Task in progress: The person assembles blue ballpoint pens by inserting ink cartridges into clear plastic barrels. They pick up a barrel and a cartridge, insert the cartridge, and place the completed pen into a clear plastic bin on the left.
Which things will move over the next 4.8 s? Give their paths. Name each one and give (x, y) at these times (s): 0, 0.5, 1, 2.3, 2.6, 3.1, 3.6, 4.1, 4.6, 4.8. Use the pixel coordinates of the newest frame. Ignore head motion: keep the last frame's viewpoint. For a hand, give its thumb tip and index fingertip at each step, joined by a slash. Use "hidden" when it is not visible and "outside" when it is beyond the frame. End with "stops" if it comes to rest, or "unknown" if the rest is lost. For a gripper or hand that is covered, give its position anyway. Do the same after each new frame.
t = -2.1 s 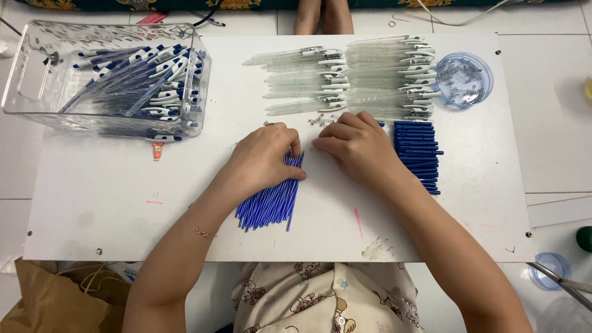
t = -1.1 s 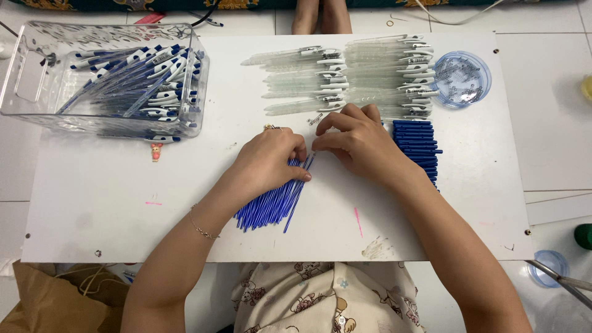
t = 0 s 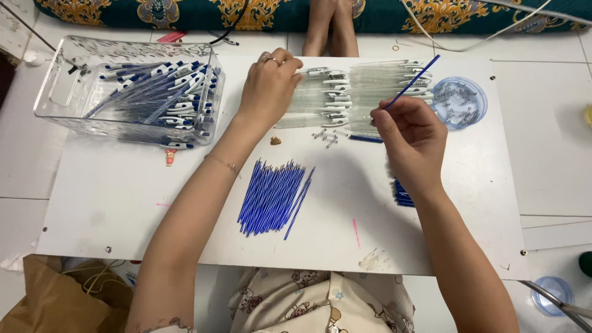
thin blue ink cartridge: (407, 87) (423, 90) (434, 93) hidden hidden hidden hidden hidden hidden hidden
clear pen barrel with white clip: (298, 71) (309, 75) (338, 132) (326, 132) (316, 117) (314, 116) (321, 123) stops
dark blue pen plunger: (365, 139) (365, 139) (365, 139) (365, 150) (381, 111) (380, 112) (398, 100) (391, 113) (381, 123) (376, 120)
left hand: (298, 77)/(298, 67) (308, 73)/(305, 76) (331, 136)/(330, 136) (328, 137)/(335, 128) (309, 119)/(318, 113) (310, 115)/(315, 114) (315, 119)/(321, 119) stops
right hand: (379, 114)/(387, 110) (390, 106)/(391, 98) (398, 108)/(398, 104) (374, 155)/(373, 149) (395, 113)/(391, 108) (385, 117)/(392, 126) (404, 105)/(394, 97) (385, 115)/(388, 109) (367, 128)/(374, 104) (388, 117)/(389, 110)

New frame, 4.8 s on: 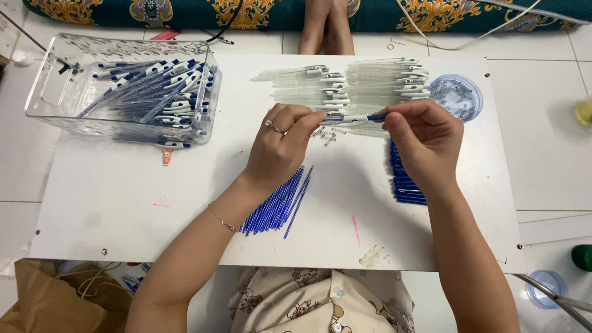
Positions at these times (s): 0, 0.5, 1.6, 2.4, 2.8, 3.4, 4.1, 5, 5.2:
clear pen barrel with white clip: (324, 120) (328, 127) (241, 100) hidden hidden hidden hidden hidden hidden
thin blue ink cartridge: (299, 203) (299, 203) (299, 203) (299, 203) (300, 203) (308, 196) (420, 93) (377, 101) hidden
clear pen barrel with white clip: hidden hidden (309, 120) (309, 120) (309, 120) (309, 120) (318, 111) (327, 122) (313, 114)
left hand: (316, 118)/(324, 115) (321, 123)/(331, 121) (270, 109)/(271, 106) (303, 192)/(298, 188) (306, 193)/(299, 188) (307, 156)/(310, 137) (298, 116)/(301, 120) (304, 132)/(317, 128) (303, 127)/(318, 119)
right hand: (388, 115)/(389, 108) (371, 125)/(376, 119) (347, 134)/(346, 130) (323, 168)/(324, 172) (329, 165)/(329, 171) (318, 186)/(320, 188) (384, 105)/(384, 99) (390, 131)/(384, 121) (389, 164)/(383, 162)

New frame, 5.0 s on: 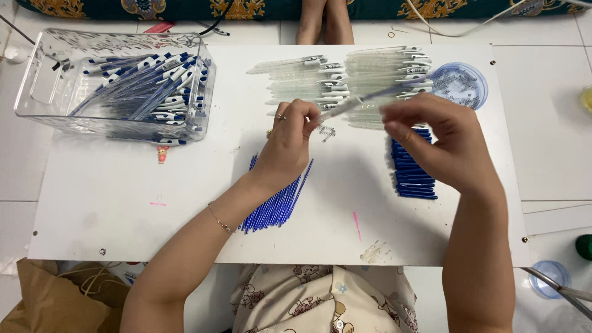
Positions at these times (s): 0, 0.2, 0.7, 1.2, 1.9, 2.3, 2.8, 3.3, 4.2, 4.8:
clear pen barrel with white clip: (326, 116) (310, 108) (321, 111) (322, 114) (326, 118) (327, 119) (328, 119) (332, 124) (330, 121) (328, 121)
dark blue pen plunger: hidden hidden hidden (419, 159) (419, 159) (418, 158) (421, 156) (440, 119) (398, 127) (392, 129)
left hand: (302, 127)/(315, 121) (300, 121)/(316, 113) (308, 119)/(319, 114) (311, 122)/(323, 115) (314, 124)/(325, 119) (314, 124)/(326, 119) (314, 124)/(326, 120) (312, 123)/(323, 122) (297, 122)/(319, 118) (293, 120)/(319, 114)
right hand: (391, 124)/(385, 114) (390, 158)/(384, 156) (407, 171)/(400, 157) (433, 182)/(447, 162) (430, 169)/(441, 150) (429, 164)/(439, 162) (441, 159)/(439, 164) (444, 127)/(455, 113) (413, 133)/(418, 130) (409, 137)/(407, 135)

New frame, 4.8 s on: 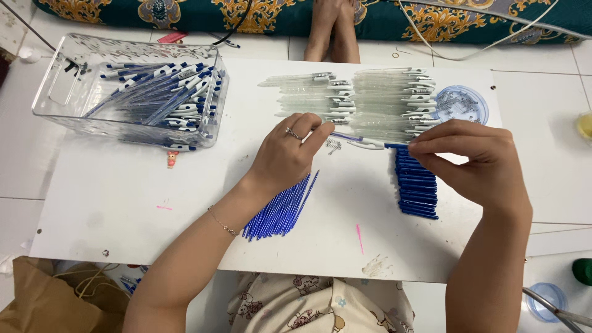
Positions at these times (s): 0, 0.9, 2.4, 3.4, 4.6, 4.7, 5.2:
clear pen barrel with white clip: (339, 135) (340, 132) (223, 46) hidden hidden hidden hidden
dark blue pen plunger: (400, 146) (391, 139) (259, 17) hidden hidden hidden hidden
thin blue ink cartridge: (306, 197) (306, 197) (306, 197) (310, 199) (373, 131) (393, 109) (413, 109)
clear pen barrel with white clip: (313, 120) (313, 120) (313, 120) (313, 120) (307, 125) (310, 126) (332, 139)
left hand: (303, 132)/(329, 128) (315, 122)/(329, 121) (197, 76)/(209, 59) (310, 196)/(308, 184) (298, 128)/(297, 127) (300, 128)/(301, 127) (317, 140)/(320, 147)
right hand: (416, 154)/(414, 152) (400, 143)/(400, 139) (377, 144)/(374, 143) (337, 165)/(332, 170) (356, 145)/(355, 140) (371, 130)/(371, 125) (383, 122)/(380, 119)

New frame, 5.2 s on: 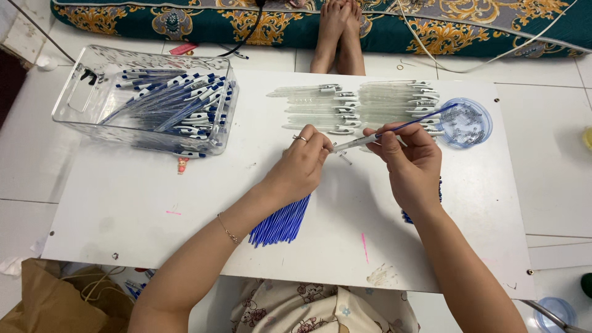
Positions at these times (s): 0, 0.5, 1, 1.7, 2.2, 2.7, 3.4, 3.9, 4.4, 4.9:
clear pen barrel with white clip: (337, 148) (331, 141) (333, 144) (339, 148) (339, 145) (338, 147) (337, 152) (333, 152) (327, 152) (173, 79)
dark blue pen plunger: hidden hidden (424, 180) (420, 147) (399, 144) (397, 146) (388, 159) (383, 160) (371, 162) (180, 49)
left hand: (322, 149)/(325, 156) (325, 149)/(327, 148) (325, 151)/(328, 150) (324, 150)/(331, 150) (315, 151)/(331, 143) (309, 150)/(329, 146) (311, 148)/(326, 153) (302, 151)/(318, 153) (297, 157)/(313, 153) (171, 111)/(155, 82)
right hand: (386, 132)/(384, 130) (422, 149)/(421, 148) (425, 187)/(422, 184) (423, 152)/(422, 149) (411, 145)/(411, 145) (411, 142)/(408, 146) (375, 161)/(376, 147) (382, 163)/(385, 156) (378, 157)/(371, 156) (392, 147)/(392, 149)

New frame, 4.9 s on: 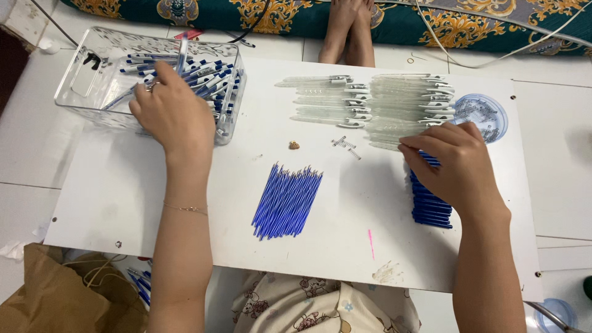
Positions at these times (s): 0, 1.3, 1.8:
clear pen barrel with white clip: (179, 65) (176, 81) (176, 81)
thin blue ink cartridge: (309, 203) (312, 204) (328, 171)
left hand: (176, 99)/(161, 68) (317, 197)/(314, 191) (329, 158)/(327, 163)
right hand: (404, 143)/(404, 146) (334, 175)/(333, 178) (385, 137)/(378, 129)

